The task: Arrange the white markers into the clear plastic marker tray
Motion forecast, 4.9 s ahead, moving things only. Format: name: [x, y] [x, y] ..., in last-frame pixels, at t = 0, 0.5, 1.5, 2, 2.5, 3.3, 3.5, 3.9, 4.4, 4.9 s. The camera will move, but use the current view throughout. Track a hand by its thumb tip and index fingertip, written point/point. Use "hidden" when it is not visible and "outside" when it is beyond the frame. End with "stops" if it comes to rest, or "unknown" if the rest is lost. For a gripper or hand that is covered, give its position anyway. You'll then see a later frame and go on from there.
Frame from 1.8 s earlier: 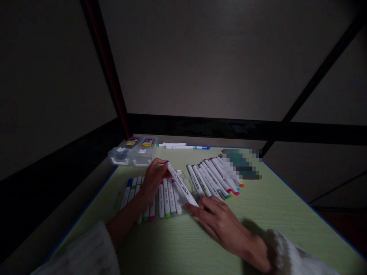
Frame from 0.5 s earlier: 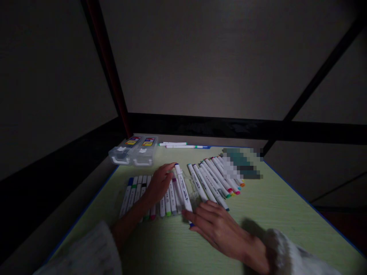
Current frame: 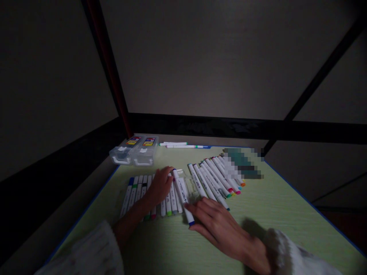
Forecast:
right hand: [190, 229]/[185, 210] [189, 229]/[184, 213] [189, 224]/[181, 212] [188, 225]/[180, 211] [188, 225]/[180, 211] [189, 222]/[182, 207] stops

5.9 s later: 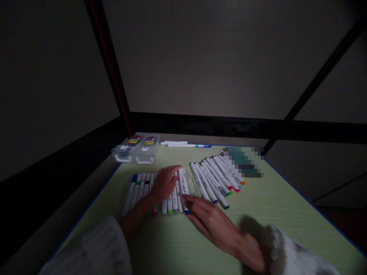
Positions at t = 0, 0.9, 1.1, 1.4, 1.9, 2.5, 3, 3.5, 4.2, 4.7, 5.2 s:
white marker with dark blue ends: [183, 190] [184, 190] [184, 191] [184, 191] [183, 191] [183, 190] [189, 185] [198, 182] [205, 179] [207, 177] [208, 175]
right hand: [189, 216]/[183, 212] [188, 216]/[179, 206] [188, 216]/[179, 206] [188, 216]/[180, 207] [188, 217]/[179, 207] [187, 216]/[178, 208] [189, 213]/[181, 205] [194, 205]/[188, 200] [199, 199]/[195, 198] [202, 196]/[198, 196] [204, 193]/[202, 194]

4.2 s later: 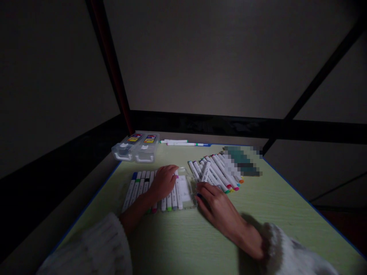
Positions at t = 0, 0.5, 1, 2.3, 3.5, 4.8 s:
left hand: [175, 176]/[179, 169] [175, 176]/[179, 169] [176, 176]/[179, 169] [175, 176]/[180, 169] [174, 176]/[178, 169] [178, 152]/[173, 141]
right hand: [198, 197]/[194, 195] [201, 194]/[197, 194] [203, 191]/[201, 192] [191, 213]/[190, 216] [191, 216]/[193, 218] [192, 216]/[191, 217]

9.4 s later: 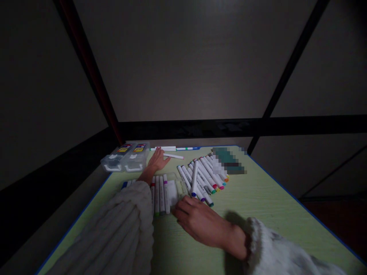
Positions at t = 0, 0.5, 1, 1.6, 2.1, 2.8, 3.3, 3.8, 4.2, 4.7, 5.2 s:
white marker with pink ends: [171, 156] [172, 156] [171, 156] [171, 156] [171, 156] [171, 158] [170, 160] [169, 162] [168, 164] [167, 164] [167, 161]
left hand: [170, 158]/[164, 153] [170, 158]/[164, 153] [170, 157]/[164, 154] [170, 157]/[163, 154] [170, 158]/[163, 154] [170, 159]/[162, 155] [169, 162]/[162, 159] [169, 164]/[161, 160] [169, 165]/[162, 162] [168, 165]/[161, 163] [165, 163]/[160, 162]

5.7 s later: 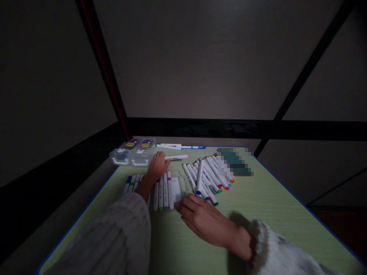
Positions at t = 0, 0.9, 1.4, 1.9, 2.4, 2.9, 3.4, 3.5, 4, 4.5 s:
white marker with pink ends: [174, 158] [177, 160] [176, 170] [181, 182] [180, 187] [177, 190] [177, 193] [177, 193] [180, 197] [177, 195]
left hand: [169, 159]/[165, 158] [170, 160]/[169, 159] [168, 167]/[167, 165] [170, 176]/[170, 174] [171, 175]/[170, 174] [169, 171]/[165, 177] [170, 177]/[165, 182] [170, 177]/[166, 182] [169, 177]/[166, 180] [168, 173]/[164, 178]
right hand: [183, 217]/[178, 213] [184, 218]/[175, 212] [183, 219]/[175, 212] [189, 210]/[189, 216] [193, 209]/[193, 217] [192, 211]/[191, 218] [192, 212]/[187, 214] [192, 212]/[187, 214] [191, 211]/[185, 208] [189, 210]/[184, 207]

